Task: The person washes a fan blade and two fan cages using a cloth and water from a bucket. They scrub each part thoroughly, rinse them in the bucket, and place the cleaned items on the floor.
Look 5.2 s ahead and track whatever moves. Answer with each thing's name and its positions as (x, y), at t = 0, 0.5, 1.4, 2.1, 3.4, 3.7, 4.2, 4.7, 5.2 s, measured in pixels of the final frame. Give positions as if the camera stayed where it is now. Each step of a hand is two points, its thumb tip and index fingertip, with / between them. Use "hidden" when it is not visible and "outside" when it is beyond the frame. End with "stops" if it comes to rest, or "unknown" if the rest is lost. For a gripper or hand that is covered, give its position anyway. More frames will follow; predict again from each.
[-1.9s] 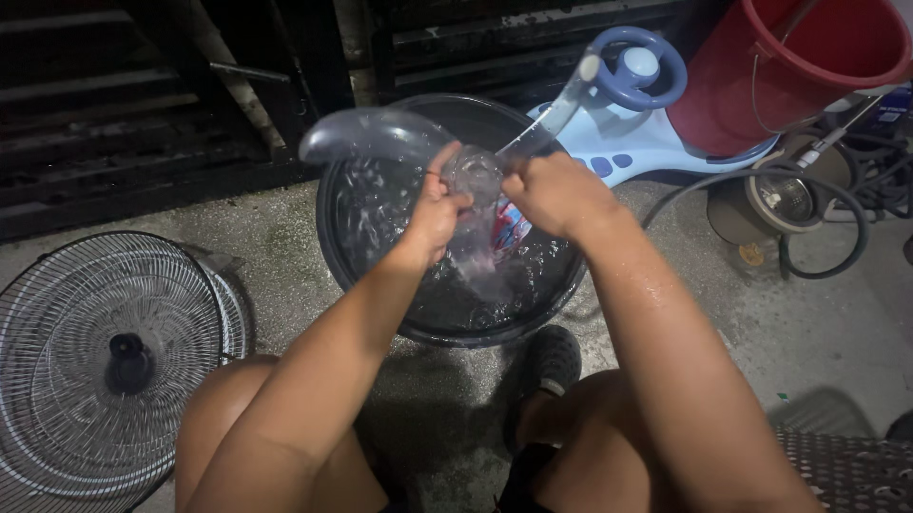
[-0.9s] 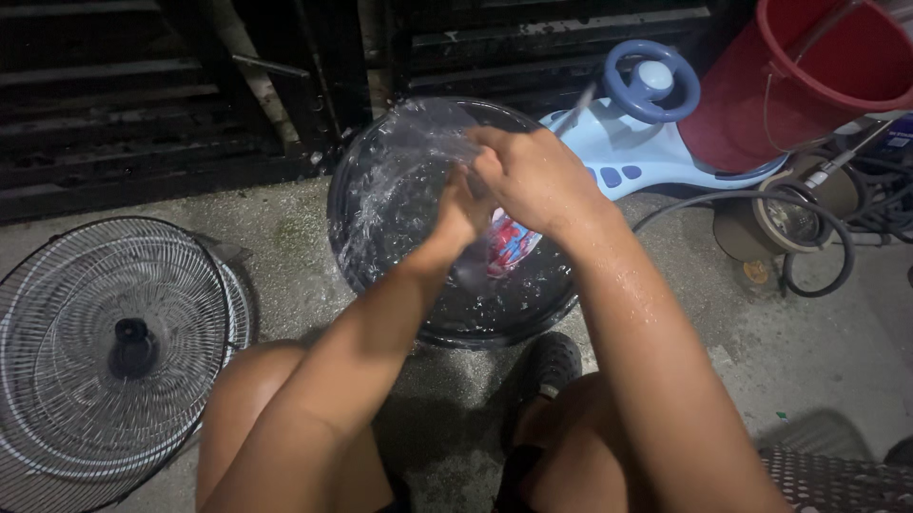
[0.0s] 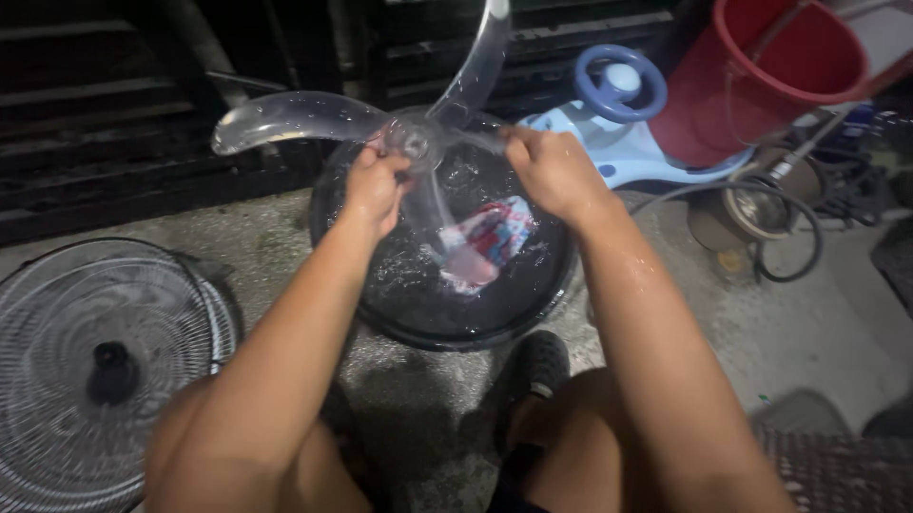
clear plastic fan blade: (414, 143) (414, 166) (453, 193) (454, 229) (363, 138) (232, 134) outside outside outside
garden hose with yellow connector: (514, 143) (591, 116) (506, 173) (444, 170) (543, 283) hidden hidden hidden (495, 279)
left hand: (407, 161)/(400, 132) (413, 195)/(400, 145) (446, 230)/(466, 212) (462, 263)/(481, 250) (372, 165)/(387, 134) (274, 177)/(250, 126) outside outside outside
right hand: (516, 147)/(511, 138) (593, 118)/(577, 114) (499, 176)/(484, 164) (441, 177)/(422, 157) (525, 276)/(513, 233) (499, 270)/(483, 241) (438, 296)/(417, 268) (468, 280)/(448, 252) (489, 284)/(453, 255)

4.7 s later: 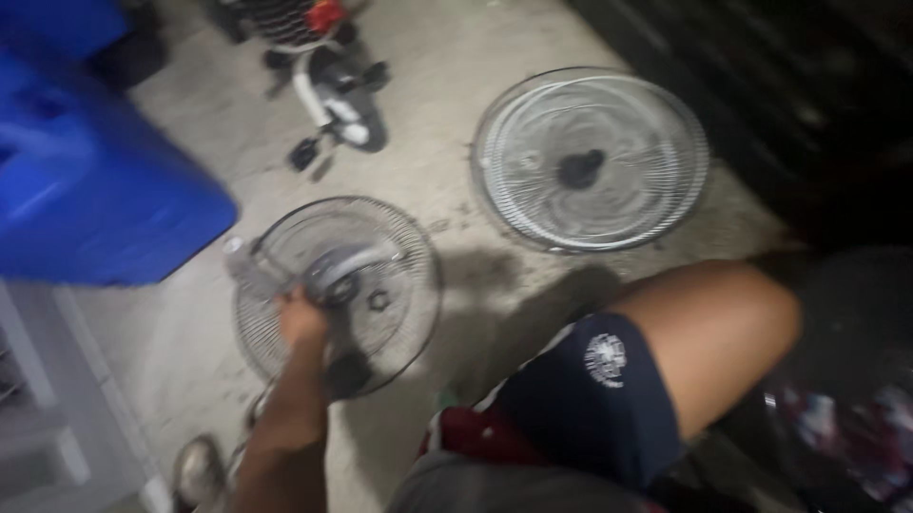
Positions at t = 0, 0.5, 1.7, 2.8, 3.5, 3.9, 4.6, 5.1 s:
clear plastic fan blade: (302, 285) (345, 269) hidden hidden hidden hidden hidden hidden
red, white and blue cloth: (845, 435) (845, 435) (845, 435) (830, 391) (834, 403) outside outside outside
small black fan blade knob: (593, 158) (593, 158) hidden hidden (838, 392) outside outside outside
garden hose with yellow connector: hidden (878, 478) (883, 501) outside stops
left hand: (319, 301)/(302, 287) (488, 210)/(478, 206) (852, 323)/(874, 313) (773, 438)/(792, 423) (883, 395)/(882, 398) outside outside outside
right hand: (857, 444)/(875, 407) (875, 476)/(876, 414) (853, 506)/(877, 490) (865, 483)/(862, 450) (904, 489)/(887, 505) outside outside outside

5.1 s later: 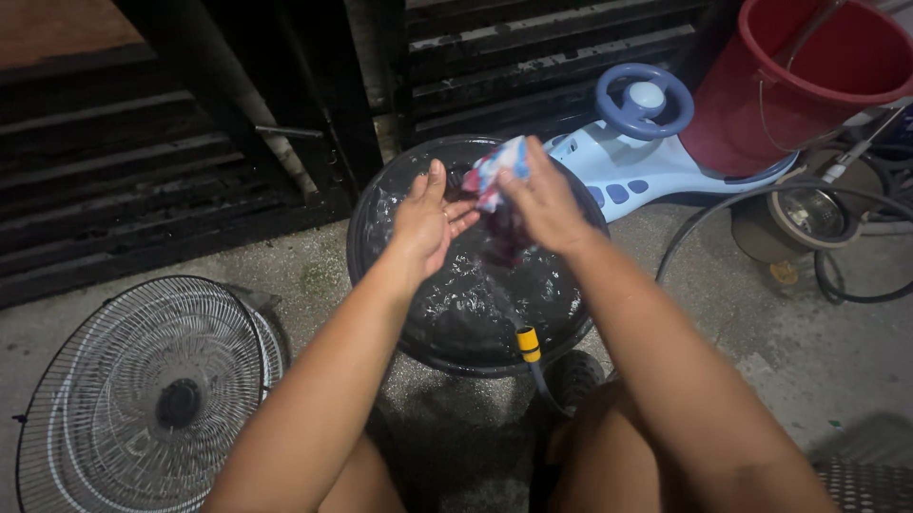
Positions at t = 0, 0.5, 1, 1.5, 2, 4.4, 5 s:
red, white and blue cloth: (498, 188) (478, 226) (510, 258) (497, 190) (480, 201) (525, 272) (549, 260)
black wire fan cage with Hyundai badge: (160, 403) (160, 403) (160, 403) (160, 403) (160, 403) (160, 403) (106, 434)
small black fan blade knob: (467, 216) (467, 235) (429, 232) (465, 207) hidden hidden hidden
left hand: (435, 168)/(448, 176) (457, 201)/(467, 221) (407, 193)/(448, 220) (445, 179)/(467, 192) (469, 193)/(491, 208) outside outside
right hand: (502, 175)/(517, 152) (479, 201)/(493, 180) (513, 297)/(521, 283) (500, 185)/(500, 168) (484, 187)/(482, 189) (525, 262)/(524, 242) (552, 241)/(553, 230)

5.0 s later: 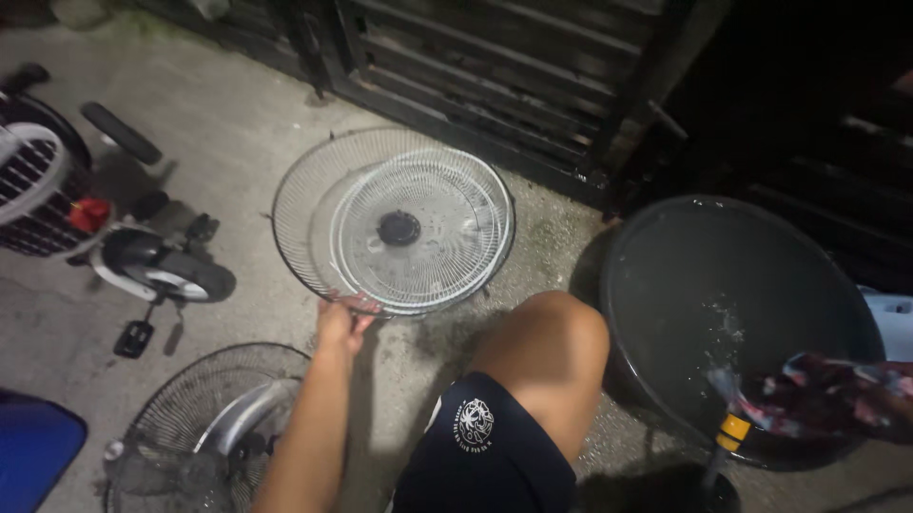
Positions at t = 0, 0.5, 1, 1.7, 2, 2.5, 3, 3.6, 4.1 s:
red, white and blue cloth: (825, 396) (911, 411) outside outside outside (910, 414) outside (910, 431) (907, 421)
black wire fan cage with Hyundai badge: (394, 225) (447, 111) (627, 274) (706, 288) (724, 318) (760, 317) (736, 314) (712, 296) (750, 309)
left hand: (356, 300)/(344, 288) (270, 150)/(292, 171) (546, 260)/(535, 271) (684, 336)/(666, 301) (697, 360)/(666, 338) (709, 375)/(687, 365) (739, 374)/(761, 333) (728, 299)/(751, 265) (789, 438)/(803, 408)
right hand: (847, 383)/(853, 374) outside outside outside outside outside outside outside outside/(909, 452)

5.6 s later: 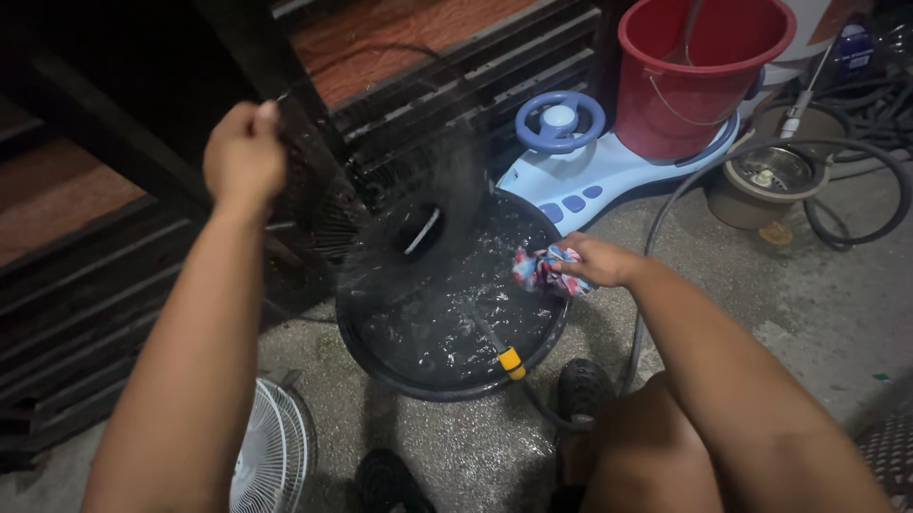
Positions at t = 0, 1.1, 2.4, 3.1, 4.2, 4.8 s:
red, white and blue cloth: (551, 269) (534, 271) (429, 227) (435, 228) (337, 195) (371, 229)
black wire fan cage with Hyundai badge: (411, 225) (417, 239) (383, 239) (376, 240) (374, 252) (393, 275)
left hand: (274, 112)/(278, 131) (295, 288)/(307, 308) (299, 251)/(293, 276) (289, 258)/(287, 281) (298, 259)/(294, 278) (320, 275)/(309, 300)
right hand: (553, 267)/(551, 253) (529, 257)/(528, 248) (432, 241)/(421, 228) (433, 233)/(425, 228) (344, 210)/(329, 192) (371, 245)/(360, 225)

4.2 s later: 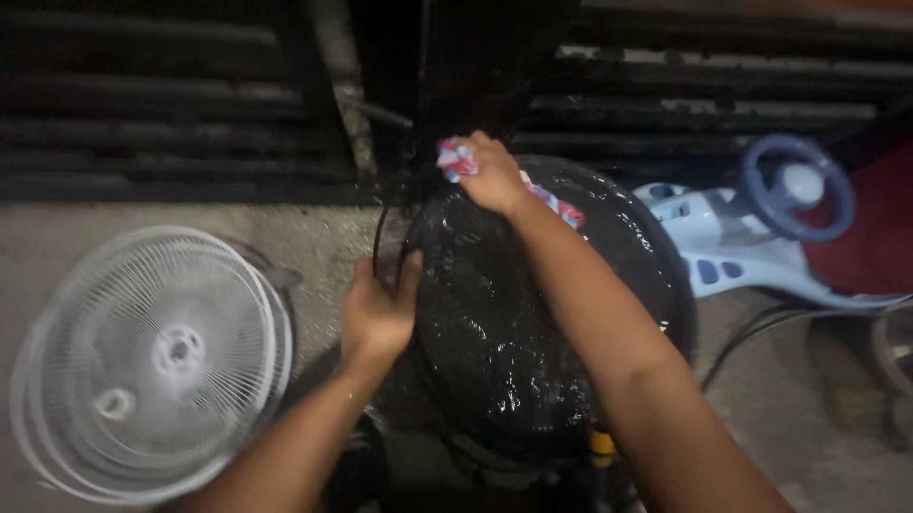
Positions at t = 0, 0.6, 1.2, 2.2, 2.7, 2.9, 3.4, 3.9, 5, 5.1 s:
red, white and blue cloth: (462, 160) (493, 232) (567, 294) (603, 315) (590, 329) (591, 292) (554, 337) (530, 337) (510, 295) (547, 264)
black wire fan cage with Hyundai badge: (514, 292) (509, 316) (521, 317) (566, 303) (537, 278) (558, 286) (529, 293) (511, 293) (507, 282) (507, 296)
left hand: (414, 257)/(389, 268) (422, 277)/(386, 291) (427, 276)/(396, 287) (475, 249)/(443, 240) (411, 278)/(423, 303) (442, 271)/(448, 279) (434, 257)/(451, 269) (420, 261)/(440, 275) (411, 266)/(429, 282) (394, 256)/(414, 273)
right hand: (462, 182)/(454, 151) (485, 251)/(481, 218) (539, 314)/(539, 289) (599, 330)/(605, 304) (574, 342)/(582, 333) (576, 317)/(574, 311) (533, 360)/(559, 325) (517, 355)/(539, 323) (510, 310)/(522, 282) (544, 289)/(556, 265)

